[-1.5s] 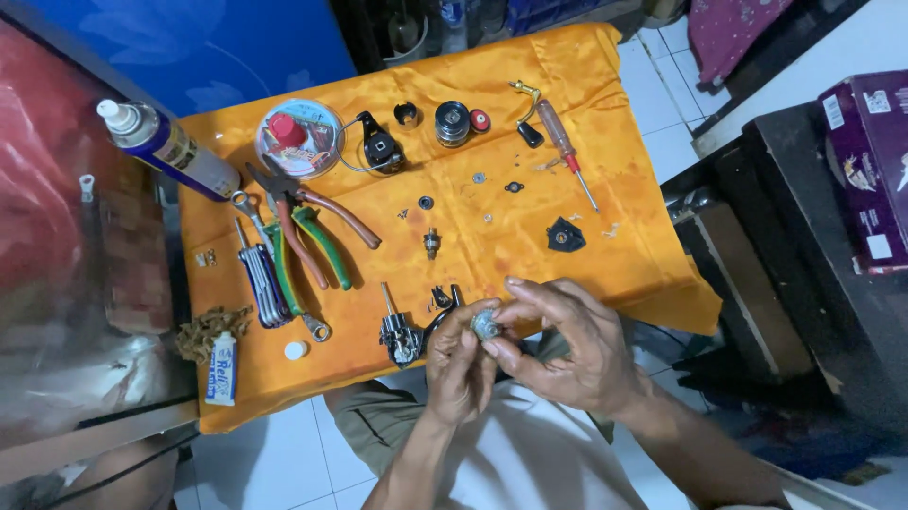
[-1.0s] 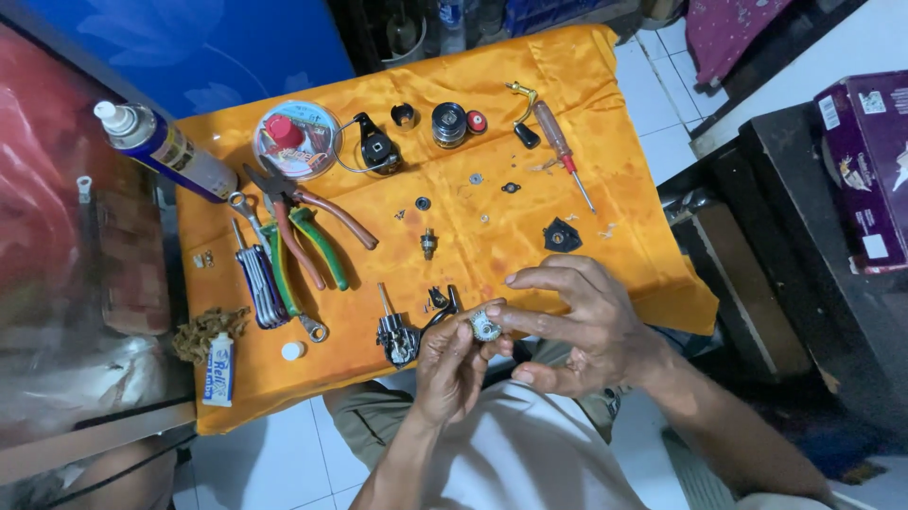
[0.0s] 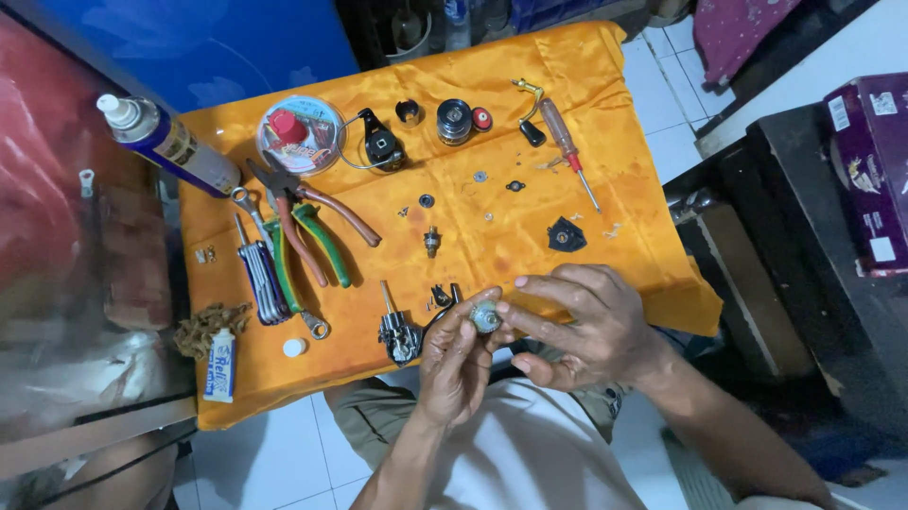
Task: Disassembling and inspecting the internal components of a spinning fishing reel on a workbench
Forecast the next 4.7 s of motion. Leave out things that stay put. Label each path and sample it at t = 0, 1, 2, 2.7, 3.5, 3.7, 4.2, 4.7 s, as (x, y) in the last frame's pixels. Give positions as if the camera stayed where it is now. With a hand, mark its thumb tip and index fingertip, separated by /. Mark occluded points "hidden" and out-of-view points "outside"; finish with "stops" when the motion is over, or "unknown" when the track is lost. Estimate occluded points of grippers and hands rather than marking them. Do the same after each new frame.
round silver drive gear: (485, 317) (496, 308) (493, 242) (501, 233) stops
blue and white grease tube: (220, 367) (220, 367) (220, 367) (225, 343) (400, 330) (400, 328) (364, 320) (239, 348)
left hand: (471, 326)/(492, 293) (483, 322)/(494, 290) (374, 347)/(352, 312) (182, 341)/(150, 347) (362, 325)/(345, 280) (359, 321)/(340, 291) (323, 325)/(293, 286) (175, 358)/(132, 353)
right hand: (519, 361)/(503, 307) (513, 363)/(500, 326) (507, 242)/(498, 234) (532, 254)/(537, 224) (446, 384)/(426, 306) (447, 381)/(428, 305) (447, 377)/(430, 315) (512, 256)/(516, 226)

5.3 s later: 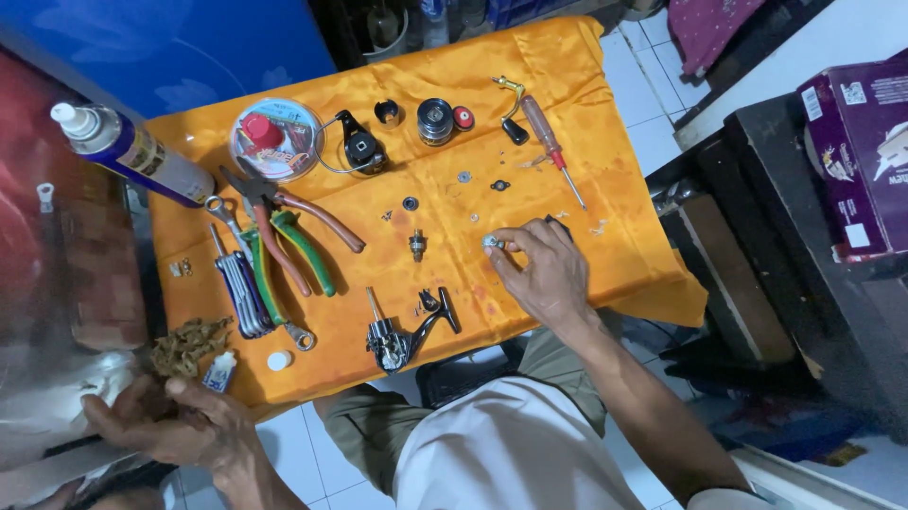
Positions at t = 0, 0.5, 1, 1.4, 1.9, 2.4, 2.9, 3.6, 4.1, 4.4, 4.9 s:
round silver drive gear: (492, 245) (469, 311) (463, 343) (453, 339) (443, 343) (443, 352) (481, 349) (485, 366) (450, 368) (449, 373) (444, 387)
left hand: (170, 385)/(86, 404) (450, 351)/(445, 289) (469, 354)/(468, 313) (477, 345)/(448, 326) (462, 348)/(439, 343) (460, 357)/(441, 329) (479, 348)/(488, 313) (493, 383)/(490, 350) (455, 375)/(457, 353) (457, 376)/(465, 353) (460, 386)/(468, 363)
right hand: (490, 251)/(496, 242) (486, 320)/(486, 296) (483, 352)/(474, 314) (492, 371)/(475, 304) (497, 408)/(471, 325) (496, 414)/(472, 332) (505, 354)/(494, 334) (505, 376)/(497, 349) (470, 379)/(464, 345) (474, 383)/(461, 347) (464, 391)/(450, 362)

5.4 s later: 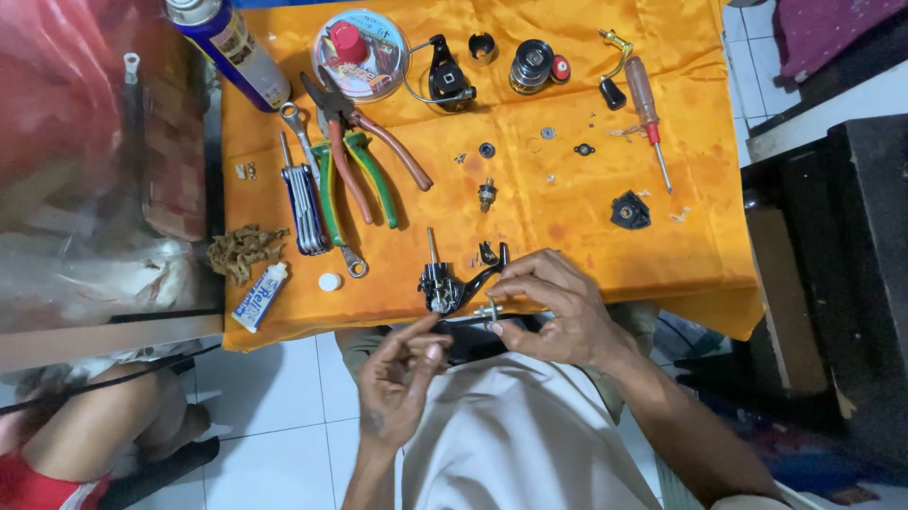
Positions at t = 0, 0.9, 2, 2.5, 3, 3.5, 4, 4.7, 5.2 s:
round silver drive gear: (491, 310) (457, 298) (493, 287) (504, 288) (497, 284) (501, 286) (507, 275) (503, 269) (500, 257)
black reel body with shaft: (441, 289) (439, 291) (471, 278) (488, 273) (484, 267) (492, 266) (495, 258) (496, 250) (491, 242)
left hand: (437, 348)/(434, 319) (432, 323)/(392, 261) (461, 310)/(450, 261) (490, 309)/(472, 246) (491, 303)/(469, 243) (499, 304)/(477, 244) (499, 299)/(474, 243) (502, 292)/(479, 235) (498, 277)/(474, 218)
right hand: (493, 320)/(495, 294) (457, 312)/(458, 282) (506, 311)/(495, 275) (505, 307)/(505, 269) (507, 296)/(498, 270) (513, 294)/(508, 269) (520, 283)/(510, 260) (511, 272)/(504, 250) (509, 261)/(502, 243)

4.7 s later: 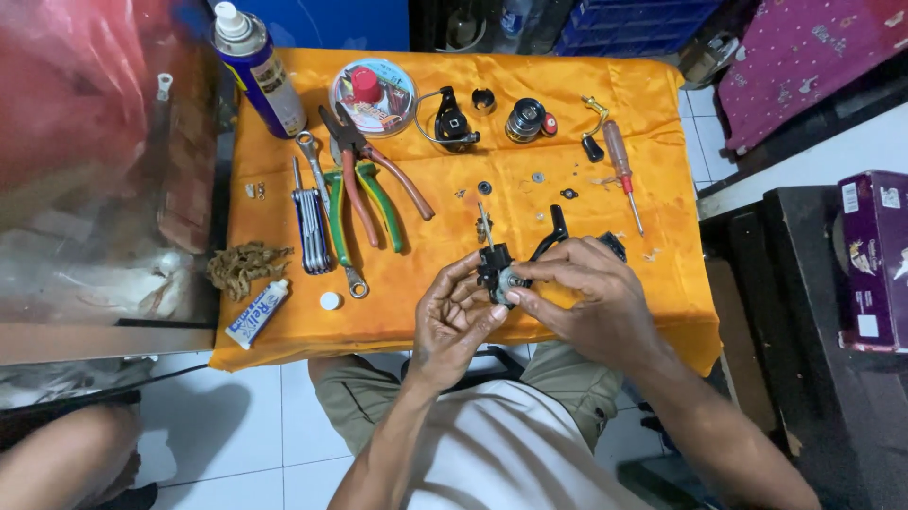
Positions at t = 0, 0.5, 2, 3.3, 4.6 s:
left hand: (498, 312)/(479, 258) (497, 296)/(476, 242) (488, 297)/(474, 247) (492, 315)/(481, 262) (481, 292)/(473, 264)
right hand: (514, 289)/(510, 267) (513, 277)/(509, 260) (505, 360)/(512, 270) (502, 352)/(506, 283) (514, 340)/(517, 282)

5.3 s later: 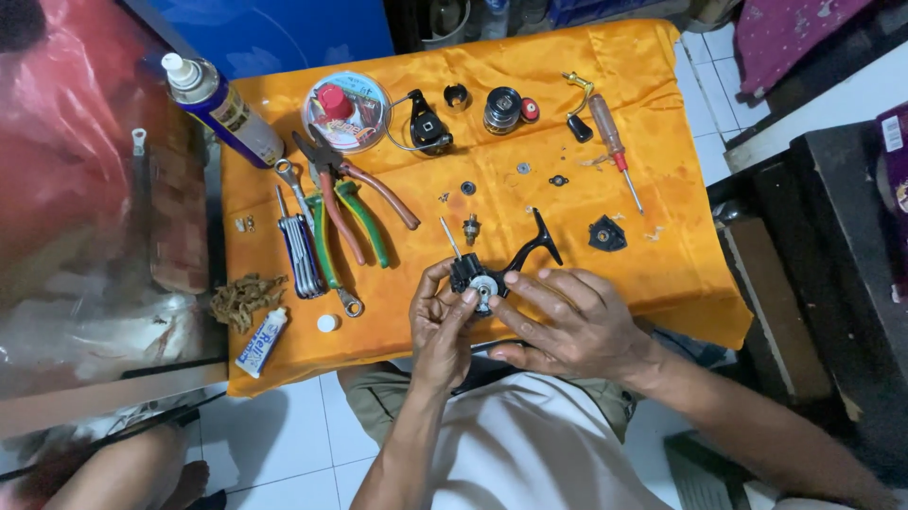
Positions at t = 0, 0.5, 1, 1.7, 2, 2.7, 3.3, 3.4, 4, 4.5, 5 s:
round silver drive gear: (482, 292) (484, 298) (407, 327) (448, 291) (434, 291) stops
blue and white grease tube: (263, 341) (263, 341) (263, 341) (263, 341) (263, 341) (268, 332) (314, 368) (387, 348) (429, 338) (330, 331) (267, 329)
black reel body with shaft: (474, 282) (476, 287) (399, 319) (442, 284) (428, 284) stops
left hand: (470, 292)/(458, 265) (472, 295)/(462, 270) (398, 330)/(380, 308) (440, 297)/(418, 271) (427, 301)/(399, 271) (291, 332)/(247, 313) (340, 359)/(316, 357) (409, 342)/(387, 340) (453, 350)/(415, 336) (363, 341)/(324, 322) (297, 317)/(237, 313)
right hand: (491, 351)/(489, 302) (494, 348)/(494, 303) (516, 322)/(530, 276) (521, 327)/(524, 288) (504, 333)/(501, 295) (477, 340)/(482, 301) (420, 389)/(411, 343) (432, 382)/(420, 333) (451, 369)/(441, 317) (471, 350)/(461, 301) (436, 313)/(447, 236)

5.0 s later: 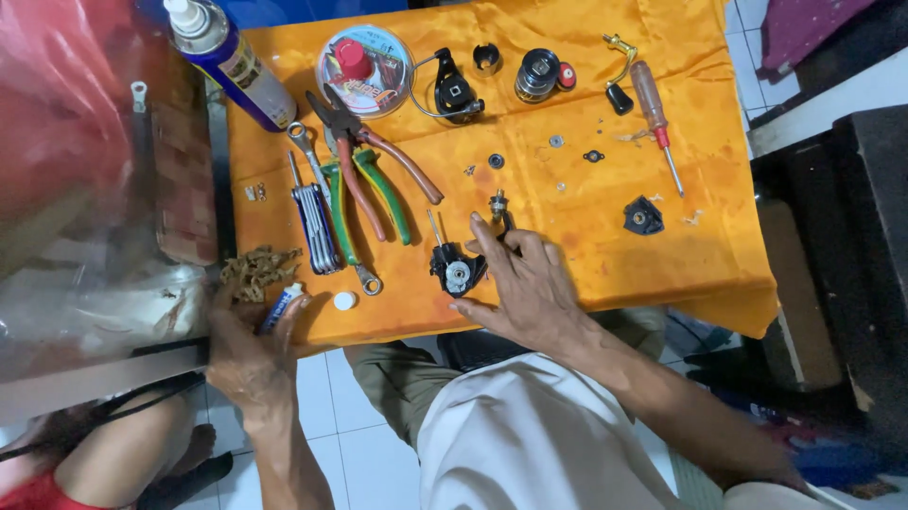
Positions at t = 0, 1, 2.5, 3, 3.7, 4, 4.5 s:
round silver drive gear: (457, 275) (488, 304) (507, 299) (499, 306) (485, 311) (487, 311) (498, 310)
blue and white grease tube: (281, 307) (268, 330) stops
black reel body with shaft: (453, 268) (479, 295) (493, 292) (490, 295) (478, 298) (481, 298) (491, 297)
left hand: (311, 296)/(249, 290) (393, 291)/(461, 225) (433, 290)/(491, 235) (443, 281)/(492, 232) (432, 281)/(485, 238) (434, 275)/(495, 234) (447, 264)/(519, 233)
right hand: (459, 296)/(475, 216) (488, 339)/(478, 254) (497, 402)/(486, 319) (511, 385)/(509, 305) (512, 409)/(495, 341) (512, 405)/(500, 337) (518, 379)/(511, 309)

